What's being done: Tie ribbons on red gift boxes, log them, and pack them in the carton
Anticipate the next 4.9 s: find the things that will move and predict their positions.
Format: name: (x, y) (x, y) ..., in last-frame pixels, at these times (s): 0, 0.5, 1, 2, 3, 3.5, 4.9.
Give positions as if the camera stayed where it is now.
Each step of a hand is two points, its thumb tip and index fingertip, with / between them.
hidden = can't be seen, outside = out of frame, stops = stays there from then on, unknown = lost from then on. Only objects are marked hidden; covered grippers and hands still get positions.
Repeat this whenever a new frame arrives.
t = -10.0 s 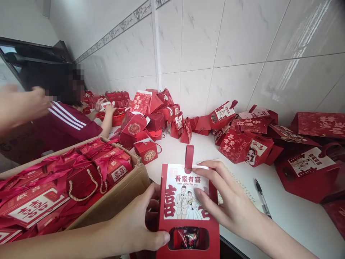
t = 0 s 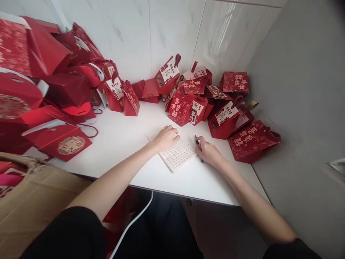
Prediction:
black and clear pen: (198, 147) (214, 142) (212, 149) (211, 150) (200, 149) stops
white lined notebook: (174, 150) (170, 146) (169, 146) (169, 146) (162, 162) (156, 180) (145, 186)
left hand: (179, 136)/(178, 136) (187, 148)/(184, 145) (187, 153)/(182, 146) (186, 155)/(183, 147) (183, 189)/(186, 169) (126, 175)/(125, 182) (122, 212)/(123, 216)
right hand: (199, 147)/(197, 142) (206, 131)/(203, 138) (190, 146)/(198, 154) (191, 150)/(198, 155) (205, 143)/(198, 140) (191, 156)/(187, 154) (159, 191)/(152, 181)

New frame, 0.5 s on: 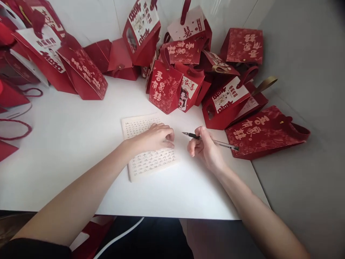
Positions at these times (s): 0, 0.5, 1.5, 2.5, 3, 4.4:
black and clear pen: (210, 141) (207, 150) (205, 151) (190, 148) stops
white lined notebook: (149, 145) (148, 145) (148, 145) (135, 175) (114, 227) (105, 219)
left hand: (173, 146)/(170, 142) (173, 155)/(167, 144) (172, 157)/(168, 144) (165, 212)/(171, 179) (40, 236)/(49, 240) outside
right hand: (200, 126)/(195, 135) (176, 146)/(187, 158) (178, 151)/(187, 159) (197, 138)/(188, 133) (176, 169)/(172, 163) (130, 220)/(120, 204)

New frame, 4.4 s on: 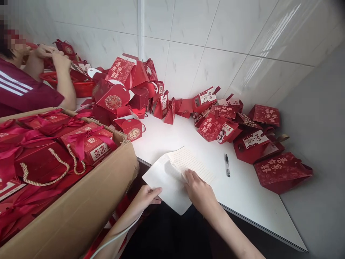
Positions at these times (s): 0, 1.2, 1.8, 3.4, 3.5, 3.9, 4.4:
white lined notebook: (181, 176) (238, 180) (206, 175) (211, 148) stops
red wedding gift box with window: (205, 100) (205, 100) (205, 100) (205, 100) (205, 100) (200, 101) (195, 114)
left hand: (165, 188)/(161, 194) (211, 162)/(198, 167) (208, 171)/(204, 158) (208, 154)/(206, 144) (209, 156)/(206, 144) (202, 152)/(205, 151) (195, 141)/(199, 141)
right hand: (191, 184)/(185, 175) (251, 164)/(241, 181) (207, 161)/(209, 154) unknown

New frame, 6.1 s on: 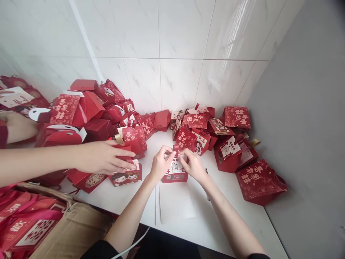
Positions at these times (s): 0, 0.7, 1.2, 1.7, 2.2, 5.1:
red gift box with cartoon couple: hidden (101, 212) (101, 212) (101, 212) (100, 201) hidden
red floral gift box with cream flap: (127, 173) (127, 173) (127, 173) (127, 173) (127, 173) (134, 166)
left hand: (174, 152)/(173, 152) (174, 156)/(179, 149) (173, 160)/(179, 150) stops
right hand: (180, 155)/(180, 157) (181, 156)/(177, 155) (146, 195)/(144, 171) (118, 205)/(111, 201) (119, 188)/(118, 190) (137, 153)/(141, 157)

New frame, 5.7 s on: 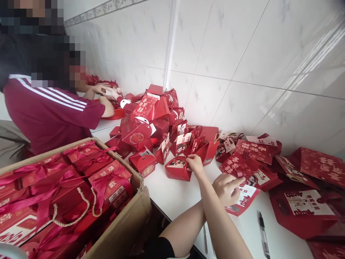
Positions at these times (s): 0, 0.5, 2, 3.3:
red floral gift box with cream flap: (179, 168) (176, 162) (175, 163) (179, 168)
red gift box with gold ribbon: (206, 151) (206, 151) (211, 156) (213, 156)
left hand: (236, 186)/(247, 179) (236, 187)/(248, 179) (218, 188)/(220, 170) (177, 159)/(178, 158)
right hand: (186, 159)/(186, 159) (171, 176)/(169, 171) (183, 148)/(180, 147) (181, 152)/(182, 152)

